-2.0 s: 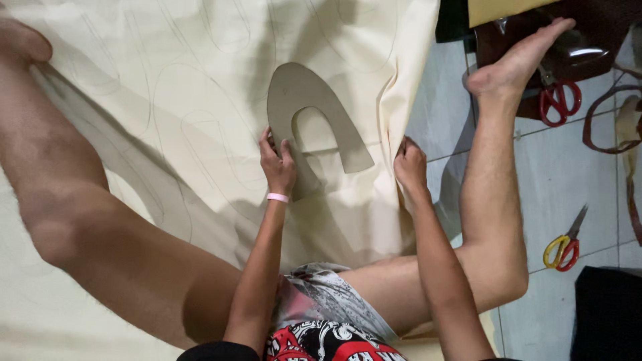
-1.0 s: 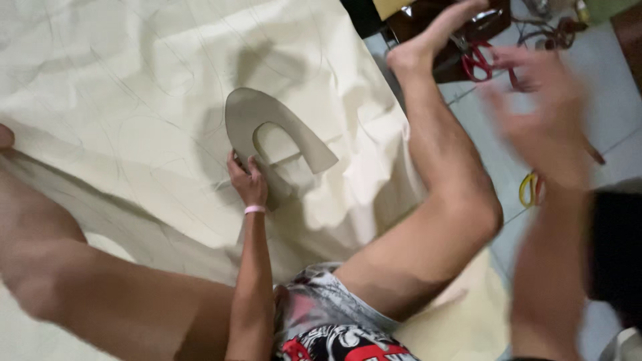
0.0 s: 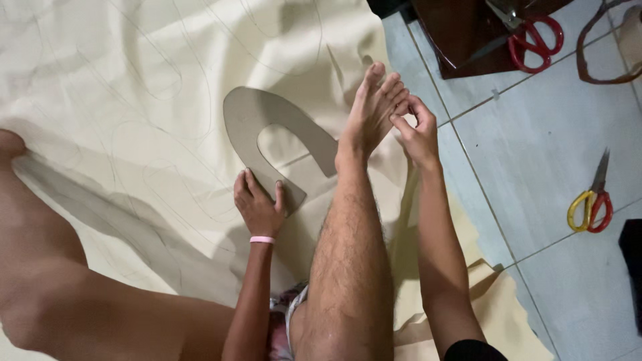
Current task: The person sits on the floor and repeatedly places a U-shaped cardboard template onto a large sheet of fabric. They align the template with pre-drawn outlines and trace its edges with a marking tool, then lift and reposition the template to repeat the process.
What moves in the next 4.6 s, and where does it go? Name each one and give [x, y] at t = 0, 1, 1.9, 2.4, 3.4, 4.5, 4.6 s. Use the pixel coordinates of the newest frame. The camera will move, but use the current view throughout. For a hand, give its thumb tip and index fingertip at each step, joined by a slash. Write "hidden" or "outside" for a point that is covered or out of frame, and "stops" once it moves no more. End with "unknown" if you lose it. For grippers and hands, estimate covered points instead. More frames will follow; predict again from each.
U-shaped cardboard template: [263, 113] [268, 112] [262, 107] [269, 80] [253, 83] stops
left hand: [279, 180]/[246, 167] [279, 183]/[247, 170] [283, 163]/[243, 163] [271, 130]/[242, 131] [247, 165]/[221, 110] [256, 117]/[281, 77] [259, 116]/[280, 77]
right hand: [393, 112]/[396, 94] [418, 108]/[406, 102] [406, 99]/[418, 105] [401, 188]/[407, 168] [336, 156]/[328, 116] stops

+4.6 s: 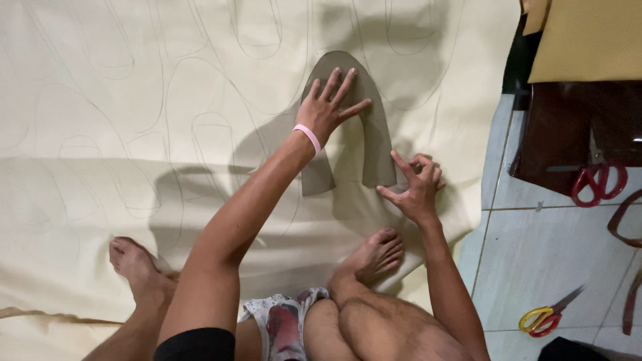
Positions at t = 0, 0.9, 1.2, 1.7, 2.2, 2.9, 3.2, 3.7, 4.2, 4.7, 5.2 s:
thin marking tool: hidden hidden hidden [431, 113] [416, 140] [398, 174] [390, 188] [332, 187] [350, 189] [368, 191] [412, 189]
left hand: [329, 119]/[372, 97] [323, 114]/[370, 95] [322, 116]/[369, 95] [315, 172]/[368, 115] [360, 155]/[369, 115] [334, 125]/[371, 110] [330, 124]/[371, 108] [313, 132]/[353, 99] [310, 172]/[329, 86] [329, 127]/[372, 116] [346, 143]/[383, 113]
right hand: [379, 191]/[392, 155] [378, 189]/[392, 155] [379, 190]/[393, 155] [416, 134]/[417, 122] [314, 183]/[302, 186] [393, 98]/[386, 92] [402, 197]/[396, 192] [346, 198]/[335, 197] [344, 108]/[345, 106] [377, 199]/[373, 193] [426, 198]/[421, 193]

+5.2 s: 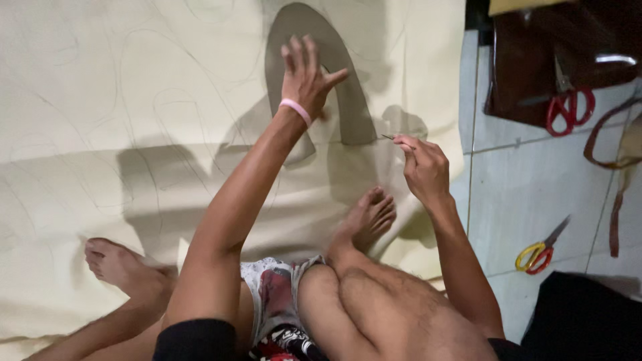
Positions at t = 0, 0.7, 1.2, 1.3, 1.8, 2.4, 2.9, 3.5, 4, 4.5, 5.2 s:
U-shaped cardboard template: [311, 48] [360, 188] [362, 179] [361, 178] [364, 173] stops
thin marking tool: [390, 137] hidden hidden hidden hidden hidden hidden hidden hidden hidden [337, 86]
left hand: [319, 108]/[350, 69] [341, 153]/[300, 133] [341, 195]/[311, 138] [337, 190]/[303, 131] [328, 173]/[298, 108] [330, 170]/[300, 105] [324, 146]/[365, 102] [348, 135]/[376, 100] [374, 145]/[376, 99] [378, 126]/[370, 95] [321, 139]/[320, 120]
right hand: [406, 144]/[400, 140] [389, 177]/[408, 151] [359, 206]/[400, 159] [363, 203]/[402, 157] [370, 202]/[399, 158] [370, 201]/[400, 157] [370, 200]/[399, 156] [381, 189]/[405, 154] [340, 171]/[334, 173] [323, 130]/[306, 126] [349, 94]/[345, 92]

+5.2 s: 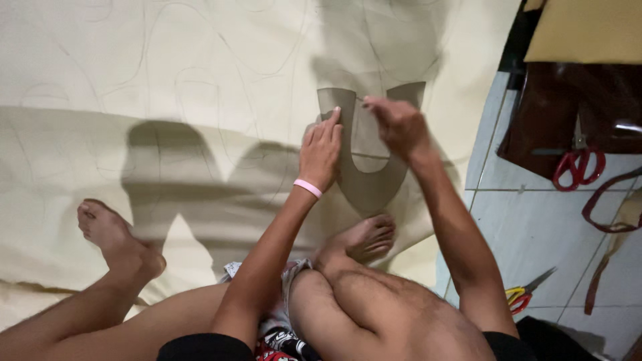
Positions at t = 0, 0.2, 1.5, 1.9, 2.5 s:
thin marking tool: [361, 100] [362, 115] [370, 215] hidden hidden
left hand: [334, 147]/[337, 129] [335, 146]/[339, 128] [351, 135]/[395, 116] [352, 141]/[394, 118] [348, 179]/[378, 158]
right hand: [372, 111]/[368, 108] [368, 168]/[363, 163] [379, 227]/[374, 219] [358, 217]/[351, 210] [431, 217]/[426, 211]

